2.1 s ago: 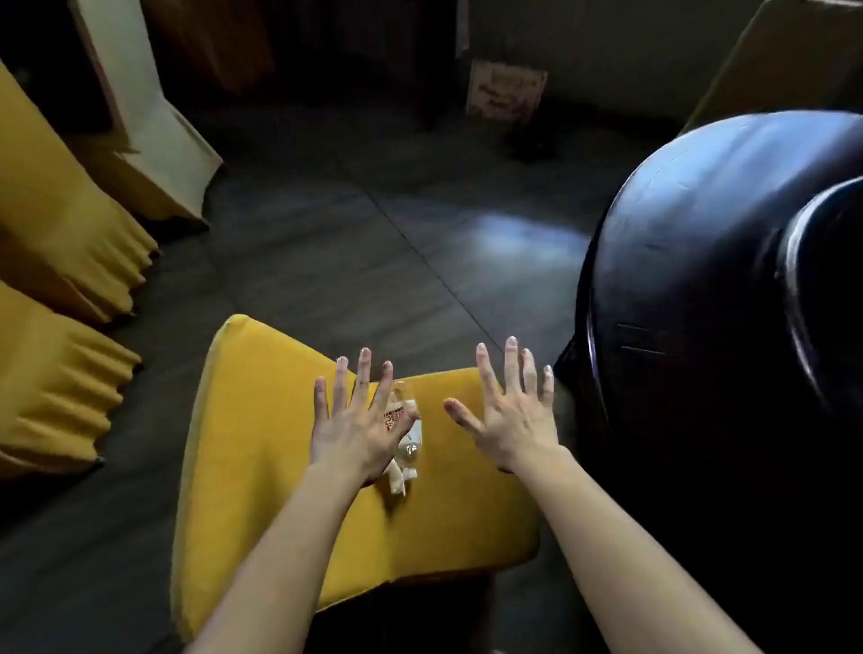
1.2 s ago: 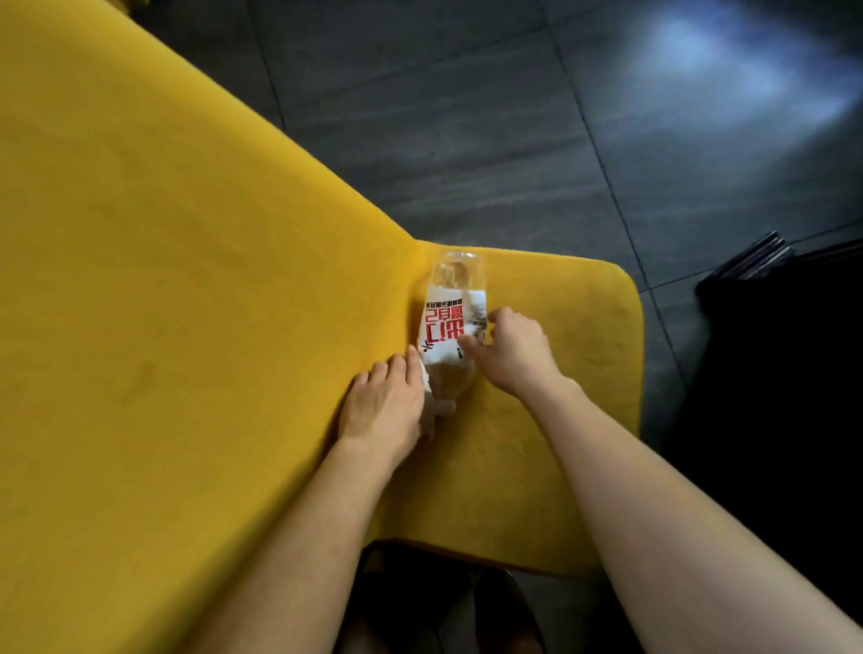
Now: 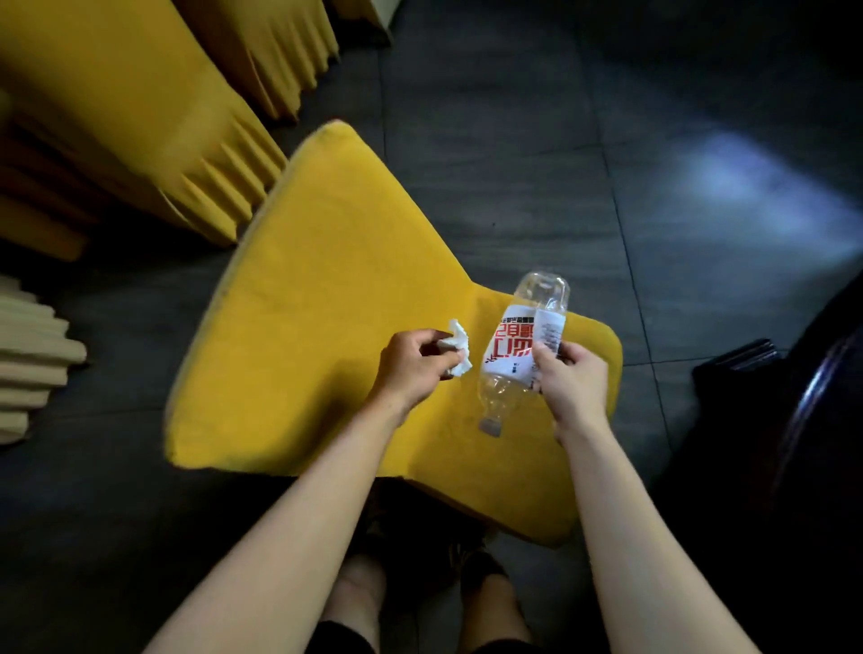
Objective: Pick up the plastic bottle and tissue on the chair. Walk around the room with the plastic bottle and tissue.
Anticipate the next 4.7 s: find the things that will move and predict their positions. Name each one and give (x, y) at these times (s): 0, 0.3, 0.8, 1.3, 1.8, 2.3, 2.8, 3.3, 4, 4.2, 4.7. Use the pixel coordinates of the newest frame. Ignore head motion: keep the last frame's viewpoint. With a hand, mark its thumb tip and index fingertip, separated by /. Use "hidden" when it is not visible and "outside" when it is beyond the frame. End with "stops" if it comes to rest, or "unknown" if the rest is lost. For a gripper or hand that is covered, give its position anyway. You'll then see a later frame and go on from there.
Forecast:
clear plastic bottle with white and red label: (522, 347) (457, 339) (71, 318) (18, 143) outside outside outside outside outside outside outside
crumpled white tissue wad: (457, 348) (330, 305) outside outside outside outside outside outside outside outside outside
left hand: (462, 356)/(462, 347) (348, 318)/(346, 286) outside outside outside outside outside outside outside outside outside
right hand: (533, 341)/(536, 344) (480, 330)/(479, 330) (115, 316)/(126, 309) (60, 149)/(70, 143) outside outside outside outside outside outside outside

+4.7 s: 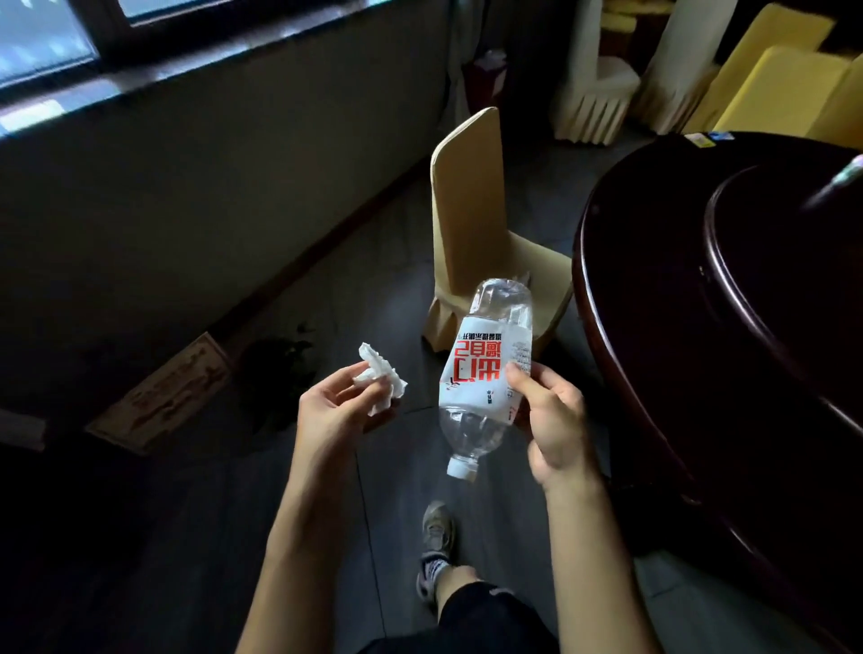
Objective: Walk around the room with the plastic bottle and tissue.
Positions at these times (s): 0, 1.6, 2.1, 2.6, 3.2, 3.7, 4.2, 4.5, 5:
clear plastic bottle with white and red label: (487, 372) (530, 213) (552, 217) (547, 203) (557, 169) (517, 51) (424, 10) (432, 9) outside
crumpled white tissue wad: (380, 375) (497, 181) (519, 256) (521, 235) (524, 209) (482, 46) outside outside outside
left hand: (389, 383)/(390, 369) (498, 184)/(503, 182) (524, 258)/(526, 258) (519, 289)/(514, 295) (525, 214)/(527, 213) (484, 49)/(486, 48) outside outside outside
right hand: (509, 368)/(501, 356) (538, 214)/(538, 209) (559, 217)/(558, 215) (555, 202)/(551, 202) (565, 168)/(563, 168) (525, 53)/(521, 42) (431, 8)/(429, 5) (440, 6)/(438, 4) outside

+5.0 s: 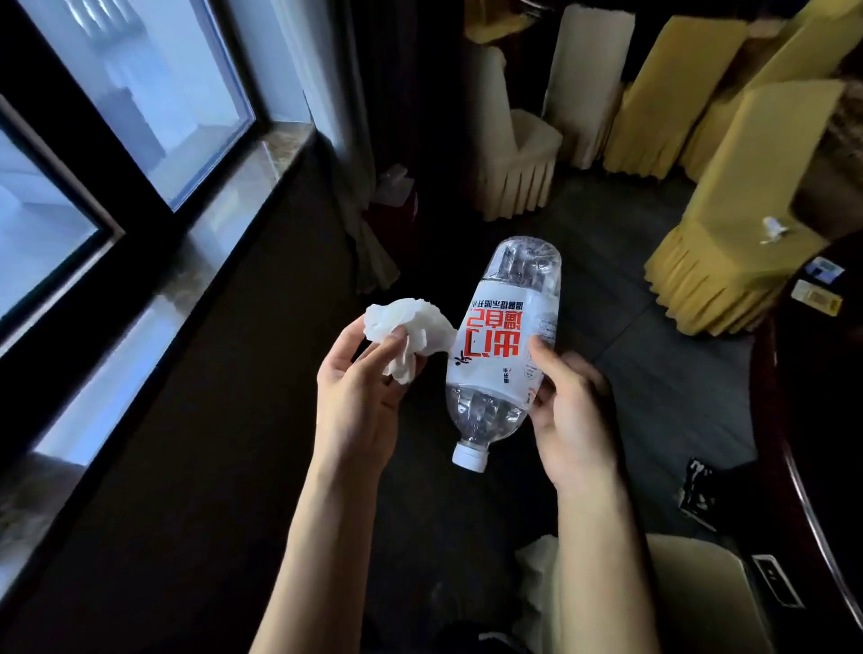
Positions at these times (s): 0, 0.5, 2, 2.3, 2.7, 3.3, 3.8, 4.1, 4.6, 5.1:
clear plastic bottle with white and red label: (504, 345) (523, 223) (696, 87) (741, 62) (784, 66) outside (836, 187) (813, 212) (823, 211) outside
crumpled white tissue wad: (409, 333) (457, 210) (651, 65) (694, 41) (743, 37) (825, 79) (804, 191) (775, 235) (788, 230) (855, 135)
left hand: (404, 337)/(402, 315) (451, 209)/(456, 200) (646, 66)/(651, 61) (693, 41)/(701, 33) (742, 36)/(754, 27) (823, 78)/(829, 77) (801, 192)/(803, 189) (772, 230)/(772, 233) (781, 226)/(782, 227) (858, 133)/(845, 135)
right hand: (527, 342)/(518, 343) (538, 223)/(532, 212) (708, 86)/(705, 82) (755, 62)/(749, 54) (796, 66)/(792, 62) outside (848, 190)/(845, 188) (822, 216)/(822, 212) (834, 213)/(832, 212) outside

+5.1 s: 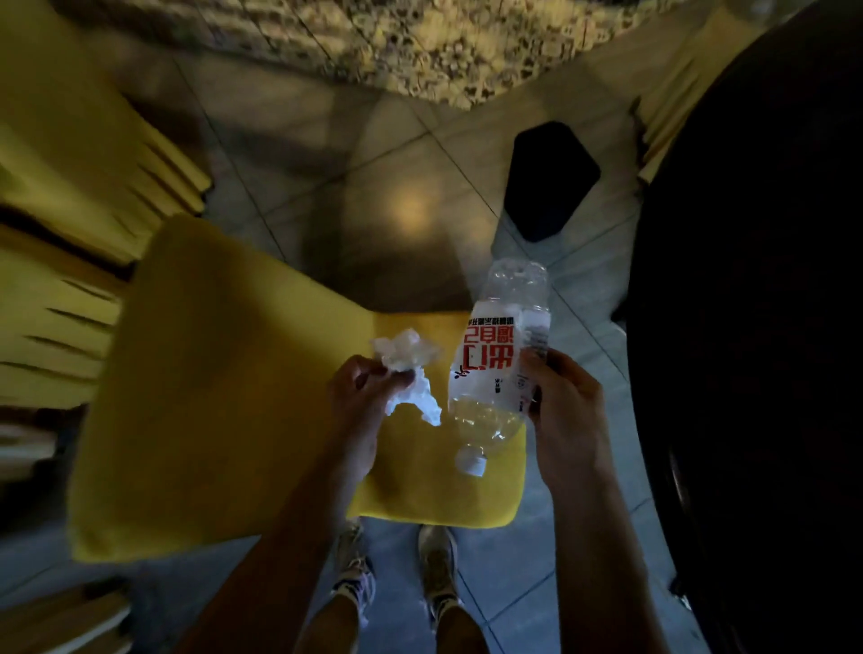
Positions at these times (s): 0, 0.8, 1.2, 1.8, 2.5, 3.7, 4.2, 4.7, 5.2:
clear plastic bottle with white and red label: (500, 361) outside outside outside outside outside outside outside outside
crumpled white tissue wad: (410, 371) outside outside outside outside outside outside outside outside
left hand: (416, 375)/(391, 375) outside outside outside outside outside outside outside outside
right hand: (525, 359)/(512, 349) outside outside outside outside outside outside outside outside

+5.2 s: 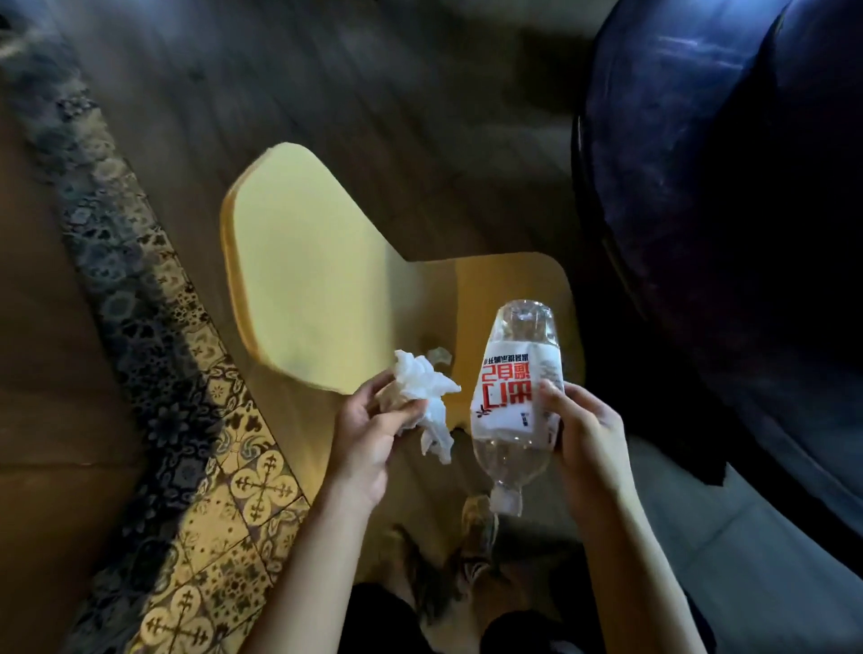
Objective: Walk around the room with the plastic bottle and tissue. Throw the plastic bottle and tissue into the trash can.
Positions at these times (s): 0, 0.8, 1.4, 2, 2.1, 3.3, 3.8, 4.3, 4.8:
clear plastic bottle with white and red label: (516, 398) (497, 369) (549, 328) outside outside outside outside outside hidden
crumpled white tissue wad: (423, 396) (456, 373) (481, 325) (749, 458) (841, 587) outside outside (660, 642) (666, 647)
left hand: (425, 408)/(404, 373) (449, 372)/(450, 373) (478, 330)/(477, 313) (726, 464)/(766, 416) (827, 600)/(859, 527) outside outside (653, 635)/(654, 627) (664, 653)/(646, 612)
right hand: (543, 384)/(531, 383) (515, 362)/(510, 361) (570, 329)/(560, 327) outside outside outside outside outside outside

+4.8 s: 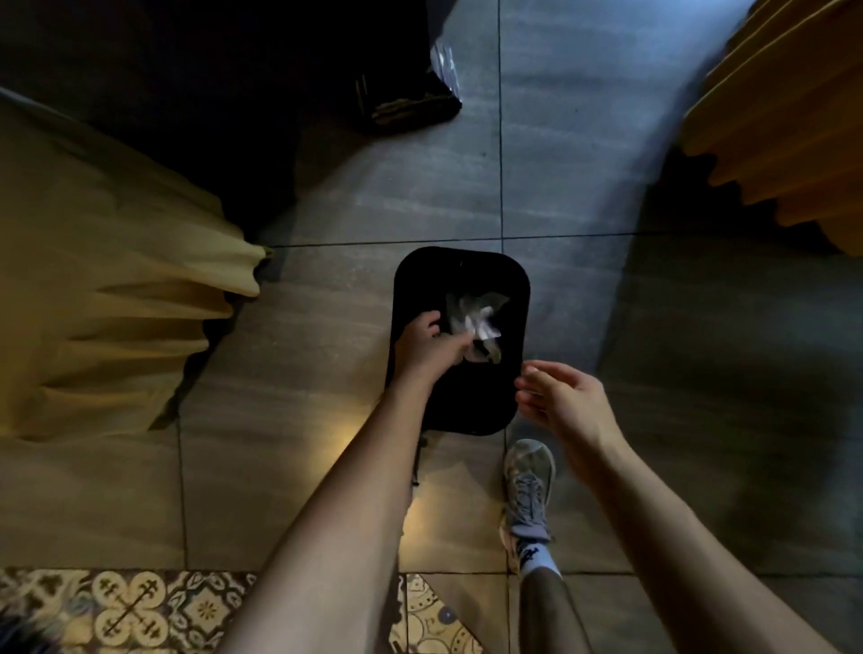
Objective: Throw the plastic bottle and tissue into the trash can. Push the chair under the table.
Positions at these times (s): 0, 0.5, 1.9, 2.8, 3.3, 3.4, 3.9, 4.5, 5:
crumpled white tissue wad: (476, 325) (493, 350) hidden hidden hidden hidden hidden hidden hidden
left hand: (473, 336)/(442, 315) (404, 330)/(350, 304) unknown
right hand: (529, 375)/(519, 368) (544, 370)/(554, 337) unknown

